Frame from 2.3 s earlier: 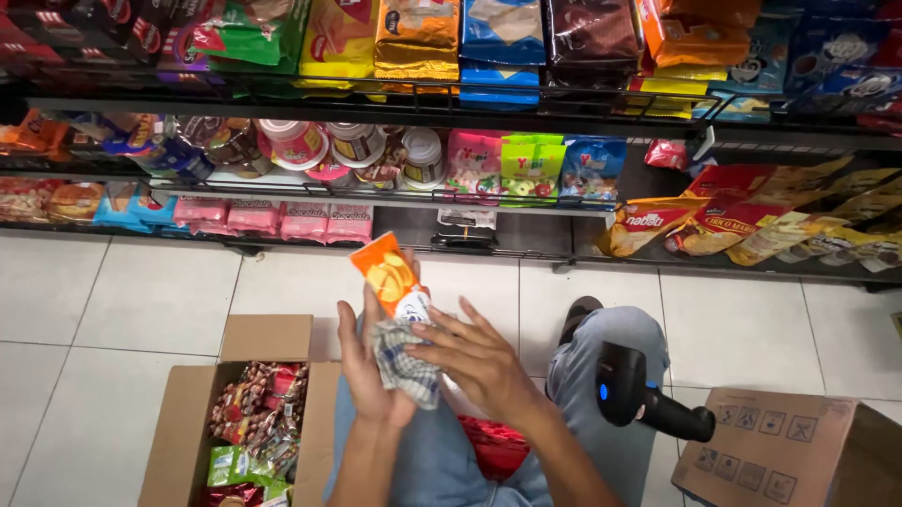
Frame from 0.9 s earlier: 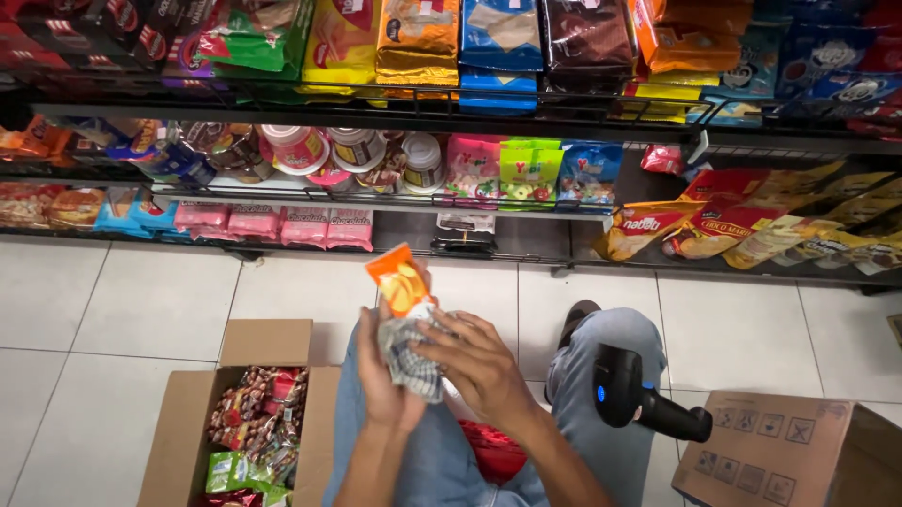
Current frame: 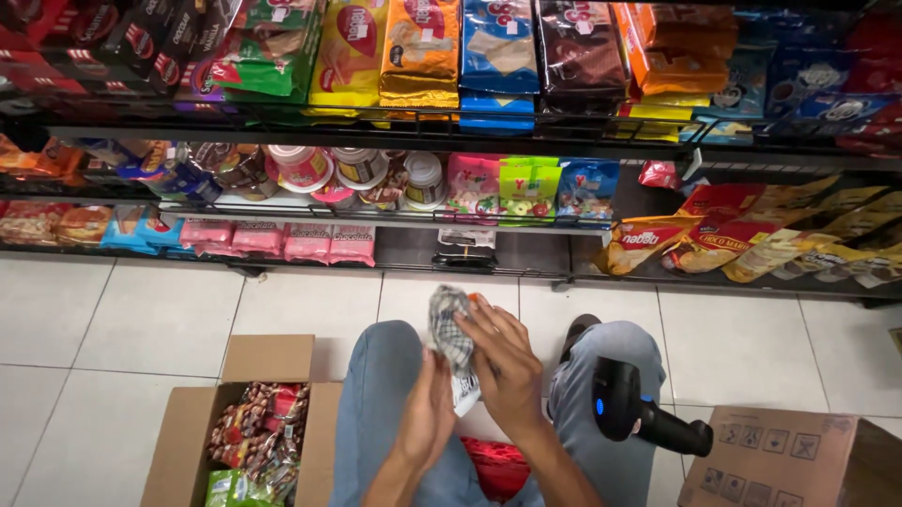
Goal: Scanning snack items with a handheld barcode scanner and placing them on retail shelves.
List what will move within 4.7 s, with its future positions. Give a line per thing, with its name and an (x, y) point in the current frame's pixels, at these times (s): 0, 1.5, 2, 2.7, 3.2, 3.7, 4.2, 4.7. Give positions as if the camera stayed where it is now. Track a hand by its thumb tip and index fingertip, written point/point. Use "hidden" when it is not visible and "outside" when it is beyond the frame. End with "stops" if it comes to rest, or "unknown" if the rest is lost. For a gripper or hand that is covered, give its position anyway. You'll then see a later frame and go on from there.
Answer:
orange and white snack packet: (464, 363) (437, 319) (459, 364) (442, 305) (463, 302) (476, 361) (394, 288) (420, 303)
checkered cloth: (451, 324) (453, 350) (468, 330) (446, 352) (480, 333) (476, 326) (447, 359) (444, 349)
left hand: (417, 354)/(448, 335) (435, 323)/(444, 300) (437, 344)/(468, 321) (434, 312)/(460, 278) (447, 324)/(476, 302) (449, 336)/(469, 314) (379, 293)/(384, 259) (409, 303)/(417, 267)
right hand: (474, 344)/(459, 314) (480, 368)/(465, 340) (487, 349)/(479, 318) (469, 355)/(456, 334) (493, 342)/(488, 314) (492, 339)/(483, 311) (476, 366)/(447, 347) (462, 359)/(445, 329)

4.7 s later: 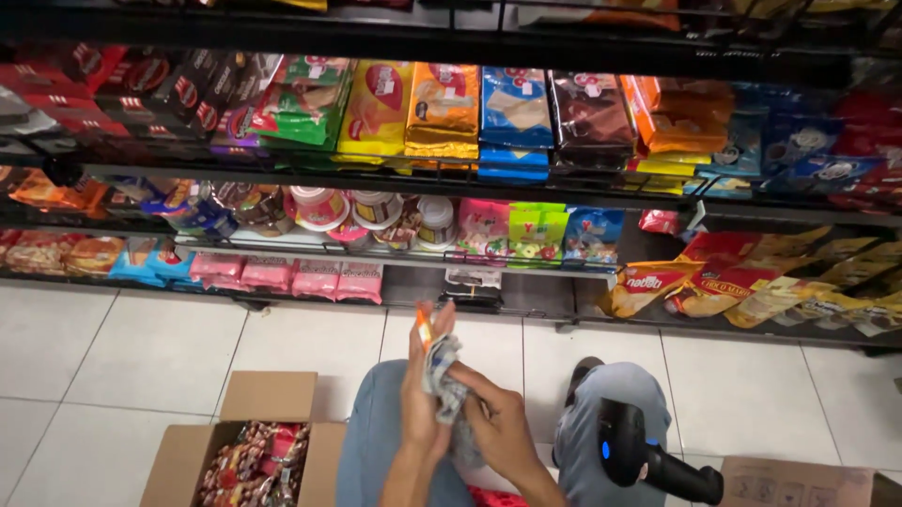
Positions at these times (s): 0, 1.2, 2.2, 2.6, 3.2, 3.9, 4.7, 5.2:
orange and white snack packet: (427, 342) (410, 272) (481, 259) (484, 260) (481, 257) (623, 224) outside outside
checkered cloth: (450, 387) (416, 457) stops
black handheld barcode scanner: (640, 455) (640, 455) (597, 374) (598, 376) (631, 459) (635, 451) stops
left hand: (417, 341)/(425, 307) (392, 264)/(412, 245) (482, 270)/(459, 248) (484, 272)/(462, 250) (481, 263)/(469, 241) (625, 271)/(655, 263) outside outside
right hand: (467, 400)/(451, 370) (584, 494)/(596, 410) (569, 390)/(565, 372) (571, 395)/(568, 373) (638, 494)/(644, 435) (673, 248)/(667, 208) outside outside

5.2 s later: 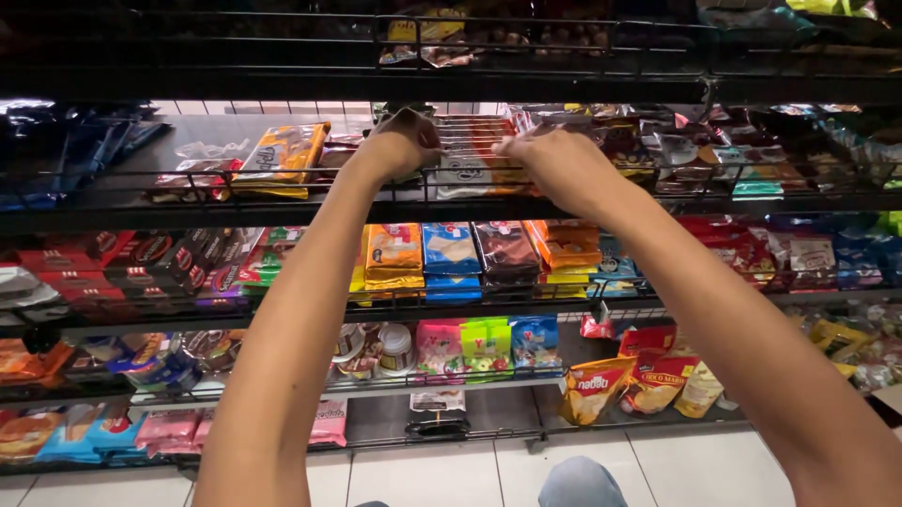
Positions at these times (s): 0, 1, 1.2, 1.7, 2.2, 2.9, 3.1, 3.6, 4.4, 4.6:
orange and white snack packet: outside outside outside outside outside (444, 498) (446, 506) outside (444, 491) outside
checkered cloth: outside outside outside outside outside (478, 458) (461, 479) (459, 492) (464, 482) (435, 506)
left hand: (444, 157)/(432, 150) outside outside outside outside (452, 506)/(445, 471) (449, 499)/(440, 486) outside/(440, 492) (407, 497)/(446, 476) outside/(444, 486)
right hand: (534, 162)/(502, 147) outside outside outside outside (485, 483)/(468, 441) (477, 496)/(459, 458) (475, 503)/(460, 466) (473, 494)/(465, 452) outside/(434, 479)

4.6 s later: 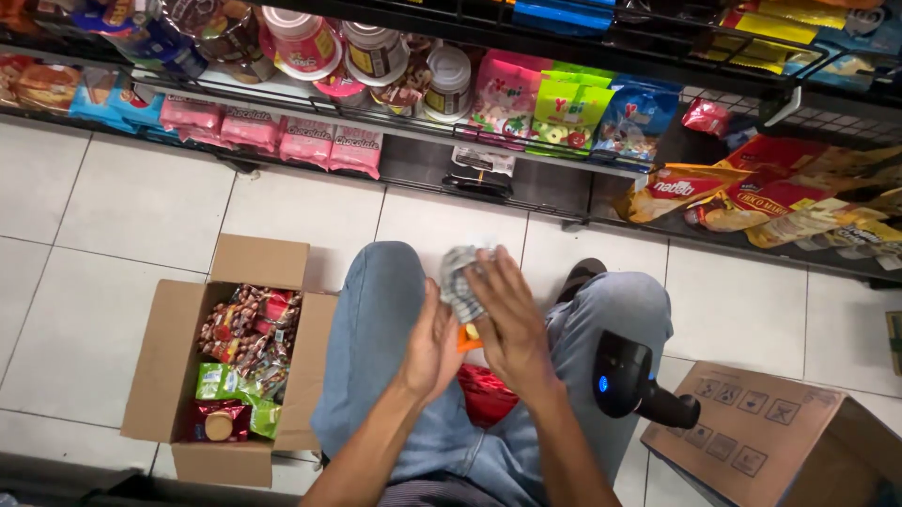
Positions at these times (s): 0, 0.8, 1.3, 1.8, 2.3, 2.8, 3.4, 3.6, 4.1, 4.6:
orange and white snack packet: (468, 324) (442, 272) (438, 268) (451, 285) (475, 310) (473, 310) (477, 295) (453, 268) (468, 318) (292, 248)
checkered cloth: (464, 280) (484, 311) (465, 322) (448, 296) (480, 260) (470, 265) (491, 276) (455, 314) (466, 278) (407, 328)
left hand: (429, 285)/(478, 268) (435, 262)/(439, 238) (433, 254)/(436, 228) (436, 265)/(449, 232) (429, 274)/(487, 271) (430, 270)/(477, 255) (453, 276)/(459, 254) (457, 272)/(457, 246) (458, 286)/(489, 268) (258, 243)/(281, 209)
right hand: (480, 311)/(471, 270) (504, 320)/(485, 289) (493, 339)/(464, 310) (467, 320)/(454, 286) (491, 287)/(484, 251) (484, 298)/(467, 261) (514, 301)/(498, 264) (476, 332)/(462, 298) (484, 304)/(473, 265) (370, 390)/(356, 347)

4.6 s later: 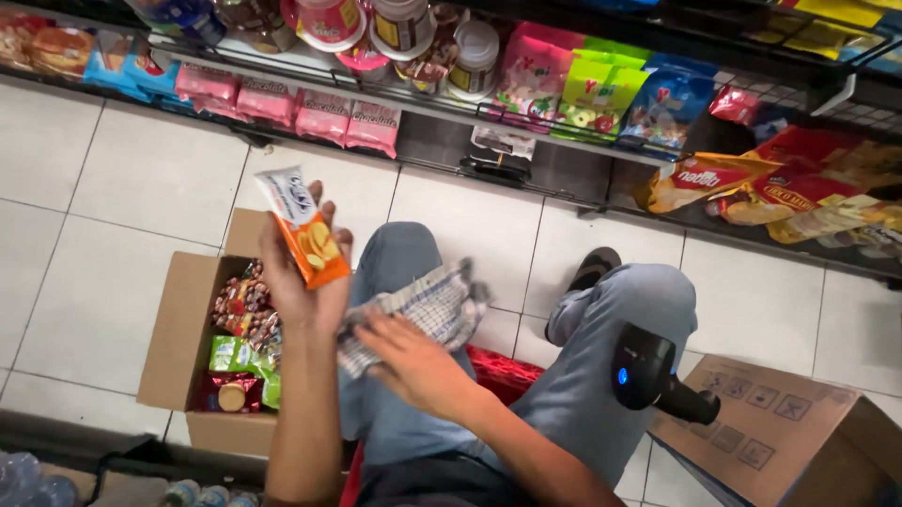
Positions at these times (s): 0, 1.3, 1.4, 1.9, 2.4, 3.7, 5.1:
orange and white snack packet: (302, 227) (508, 269) (508, 272) (504, 270) (503, 271) (809, 390) hidden
checkered cloth: (416, 314) (415, 336) stops
black handheld barcode scanner: (654, 377) (586, 334) (581, 334) (581, 345) (582, 343) (644, 346) (644, 346)
left hand: (265, 220)/(290, 187) (495, 288)/(519, 232) (491, 291)/(520, 235) (493, 291)/(520, 240) (492, 291)/(518, 242) (766, 459)/(825, 470) outside
right hand: (375, 374)/(361, 330) (585, 369)/(598, 331) (582, 371)/(595, 325) (577, 376)/(590, 337) (579, 376)/(590, 339) outside unknown

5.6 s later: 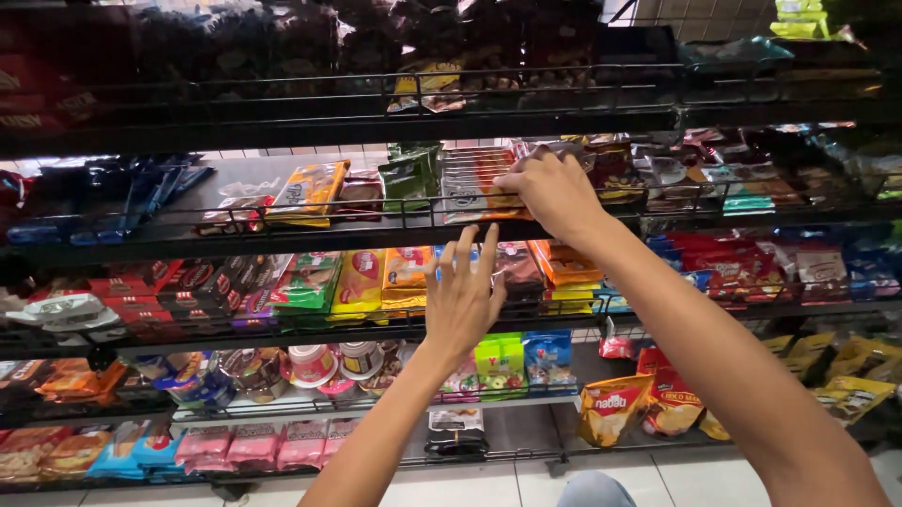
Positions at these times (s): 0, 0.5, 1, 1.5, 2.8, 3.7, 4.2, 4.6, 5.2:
orange and white snack packet: (486, 194) (485, 199) (486, 221) (486, 221) hidden hidden hidden hidden hidden
left hand: (500, 279)/(490, 228) (487, 272)/(478, 223) (465, 328)/(452, 285) outside outside outside outside outside outside
right hand: (521, 200)/(498, 182) (507, 218)/(502, 185) (487, 245)/(486, 206) outside outside outside outside outside outside

